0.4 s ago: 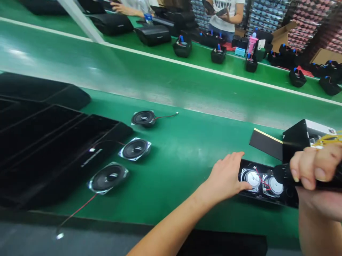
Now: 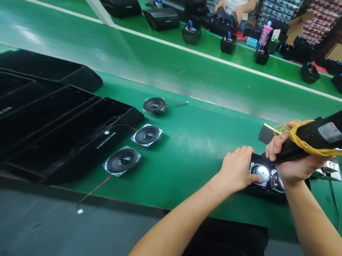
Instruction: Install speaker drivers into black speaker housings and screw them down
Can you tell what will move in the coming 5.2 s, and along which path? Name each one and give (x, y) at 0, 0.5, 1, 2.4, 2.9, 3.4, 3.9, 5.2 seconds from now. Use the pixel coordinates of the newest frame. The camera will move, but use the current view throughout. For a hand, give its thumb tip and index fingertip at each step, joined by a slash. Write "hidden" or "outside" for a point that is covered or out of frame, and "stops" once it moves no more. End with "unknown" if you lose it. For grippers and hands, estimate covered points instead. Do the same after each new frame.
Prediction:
black electric screwdriver with yellow cord: (310, 139) (300, 136) (295, 139) outside outside outside outside outside
black speaker housing with two drivers: (270, 178) (270, 179) (271, 180) hidden (271, 167) stops
right hand: outside/(287, 129) (322, 151)/(279, 127) (304, 155)/(267, 140) outside outside outside outside outside

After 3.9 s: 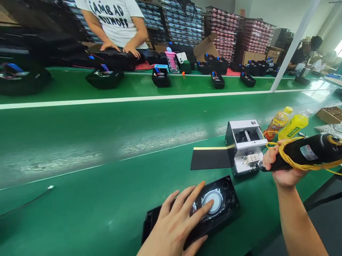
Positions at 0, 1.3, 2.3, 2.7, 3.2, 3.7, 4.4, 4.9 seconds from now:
black electric screwdriver with yellow cord: (302, 153) (274, 199) (247, 208) (235, 213) (236, 227) (262, 187) (286, 149) (281, 177)
left hand: (195, 225)/(212, 203) (206, 235)/(215, 206) (210, 240)/(217, 207) (210, 240)/(216, 207) (209, 239)/(216, 207) (209, 230)/(215, 206) (208, 231)/(214, 205) (199, 249)/(210, 209)
right hand: (307, 166)/(278, 147) outside/(316, 188) unknown

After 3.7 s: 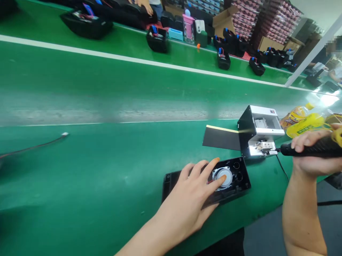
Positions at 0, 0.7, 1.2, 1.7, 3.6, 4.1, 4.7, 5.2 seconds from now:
black electric screwdriver with yellow cord: (291, 166) (315, 138) (305, 162) hidden (315, 148) (312, 147) (313, 148) (318, 144)
left hand: (217, 199)/(224, 180) (216, 200)/(224, 180) (208, 213)/(221, 182) (208, 211)/(222, 182) (202, 188)/(216, 187) (186, 183)/(204, 187) (198, 205)/(204, 184) (195, 198)/(202, 184)

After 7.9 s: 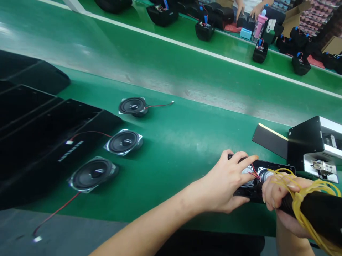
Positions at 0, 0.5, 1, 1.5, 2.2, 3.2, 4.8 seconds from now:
black electric screwdriver with yellow cord: hidden (321, 216) outside outside outside outside (288, 209)
black speaker housing with two drivers: (260, 180) (261, 179) (255, 175) (255, 175) (255, 175) (255, 175) (255, 179)
left hand: (247, 201)/(253, 180) (248, 198)/(254, 179) (241, 184)/(253, 175) (242, 183)/(251, 175) (241, 183)/(252, 175) (241, 183)/(252, 175) (243, 200)/(251, 175)

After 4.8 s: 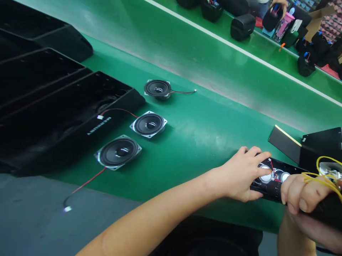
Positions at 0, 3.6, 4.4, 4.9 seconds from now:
black electric screwdriver with yellow cord: (327, 210) hidden (338, 199) (338, 199)
black speaker housing with two drivers: (274, 178) (313, 25) stops
black foam strip sheet with yellow edge: (285, 144) (285, 144) (281, 153) (279, 150)
left hand: (260, 196)/(268, 174) (134, 132)/(161, 118) (257, 161)/(259, 149) (278, 140)/(273, 142)

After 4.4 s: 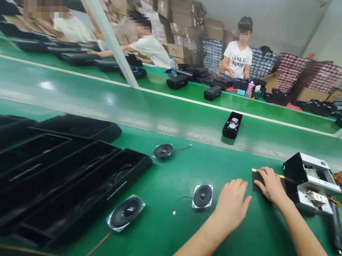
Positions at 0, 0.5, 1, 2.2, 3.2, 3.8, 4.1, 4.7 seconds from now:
speaker driver with red wire: (203, 196) (203, 196) (203, 196) (203, 196) (204, 201) (232, 235) stops
black foam strip sheet with yellow edge: (273, 184) (268, 182) (265, 182) (265, 177) (273, 182) stops
thin black foam strip: hidden hidden hidden hidden (271, 231) (244, 230) stops
left hand: (246, 197)/(248, 184) (263, 172)/(261, 175) (263, 170)/(264, 173) (259, 178)/(261, 170) (204, 200)/(206, 193) (239, 231)/(241, 236) (240, 232)/(246, 235) (240, 234)/(245, 237)
right hand: (257, 178)/(256, 172) (264, 171)/(262, 169) (262, 169)/(258, 170) unknown

